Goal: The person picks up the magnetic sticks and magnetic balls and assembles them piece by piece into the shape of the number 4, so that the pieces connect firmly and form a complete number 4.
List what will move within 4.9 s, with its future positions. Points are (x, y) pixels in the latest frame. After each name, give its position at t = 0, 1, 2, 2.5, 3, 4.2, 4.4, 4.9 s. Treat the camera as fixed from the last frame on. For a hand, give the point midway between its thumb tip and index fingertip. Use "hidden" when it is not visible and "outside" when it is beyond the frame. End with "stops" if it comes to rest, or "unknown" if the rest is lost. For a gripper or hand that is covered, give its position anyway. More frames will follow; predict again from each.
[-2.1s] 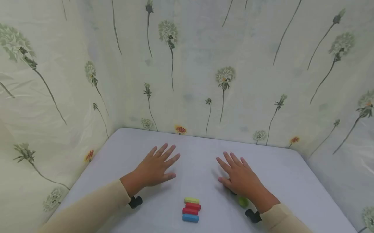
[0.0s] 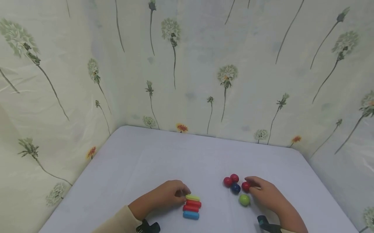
yellow-green magnetic stick: (193, 198) (193, 197) (192, 190) (193, 191) (194, 192) (212, 188) (216, 185) (222, 183)
red magnetic ball: (246, 186) (246, 186) (232, 181) (211, 190) (205, 192) (224, 190) (229, 188) (234, 186)
left hand: (196, 195) (196, 194) (195, 188) (196, 189) (197, 190) (217, 174) (226, 175) (237, 183)
right hand: (252, 181) (250, 184) (235, 178) (216, 187) (210, 189) (228, 189) (233, 186) (238, 183)

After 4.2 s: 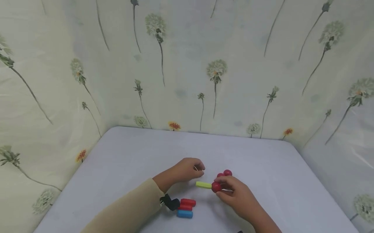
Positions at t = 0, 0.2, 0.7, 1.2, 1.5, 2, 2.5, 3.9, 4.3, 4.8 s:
yellow-green magnetic stick: (204, 185) (208, 182) (214, 180) (216, 177) (214, 178) (211, 181) (207, 183) (203, 189) stops
red magnetic ball: (216, 187) (221, 185) (226, 182) (228, 181) (227, 182) (224, 184) (219, 186) (214, 191) stops
red magnetic ball: (220, 176) (220, 176) hidden hidden hidden (199, 176) (193, 180) (191, 187) (190, 189) (189, 190)
left hand: (210, 171) (219, 171) (230, 179) (223, 178) (220, 180) (208, 176) (202, 178) (200, 184) (198, 185) (193, 195)
right hand: (221, 185) (226, 182) (231, 179) (232, 179) (231, 179) (228, 181) (223, 183) (216, 190) stops

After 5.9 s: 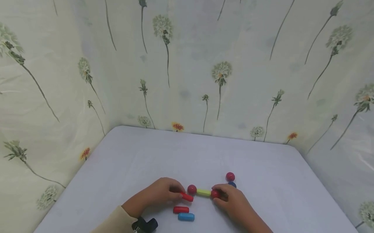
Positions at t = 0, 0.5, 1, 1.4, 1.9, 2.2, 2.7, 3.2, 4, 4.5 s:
red magnetic stick: (187, 197) (175, 181) (183, 173) (188, 176) (190, 180) (191, 180) (190, 181) (186, 179) stops
left hand: (191, 193) (184, 173) (190, 167) (197, 168) (200, 172) (199, 175) (198, 180) (193, 178) stops
right hand: (218, 193) (218, 193) (218, 193) (218, 193) (218, 193) (218, 193) (217, 194) (232, 181) (243, 192) (243, 191)

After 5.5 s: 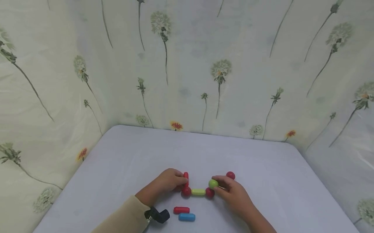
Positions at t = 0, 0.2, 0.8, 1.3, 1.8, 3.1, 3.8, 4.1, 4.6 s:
red magnetic stick: (182, 210) (182, 210) (182, 210) (182, 210) (182, 210) (182, 210) (182, 211) (182, 211) (189, 203)
lime green magnetic ball: (213, 184) (211, 181) (199, 169) (192, 164) (187, 167) (183, 168) stops
right hand: (218, 181) (216, 178) (204, 166) (199, 161) (194, 164) (191, 200) (191, 208) (193, 207) (198, 197)

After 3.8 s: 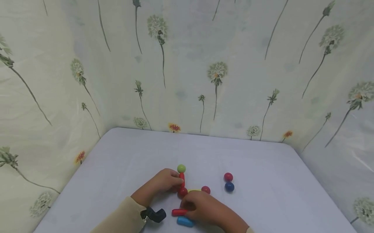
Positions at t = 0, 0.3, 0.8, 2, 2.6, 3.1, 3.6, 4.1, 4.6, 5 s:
red magnetic stick: (179, 212) (180, 212) (187, 205) (204, 179) (205, 179) (204, 180) stops
left hand: (190, 181) (190, 181) (189, 181) (188, 181) (188, 181) (188, 181) (188, 180) (187, 180) (200, 179) (207, 187)
right hand: (189, 209) (190, 208) (196, 198) (213, 169) (213, 170) (213, 169) (211, 172) (210, 170) (232, 163) (235, 165)

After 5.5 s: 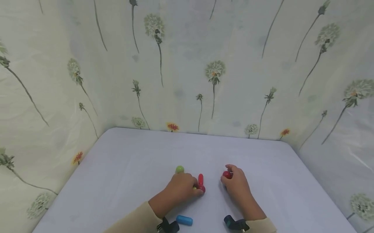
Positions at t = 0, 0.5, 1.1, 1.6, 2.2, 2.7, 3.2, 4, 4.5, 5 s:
red magnetic ball: (227, 175) (226, 175) (220, 169) (211, 170) (206, 170) (203, 170) stops
left hand: (206, 189) (206, 190) (206, 190) (206, 190) (206, 190) (207, 190) (206, 190) (202, 177) (191, 178) (191, 186)
right hand: (230, 170) (230, 171) (224, 164) (216, 166) (211, 167) (209, 166) (209, 167) (213, 167) (218, 167) (199, 198)

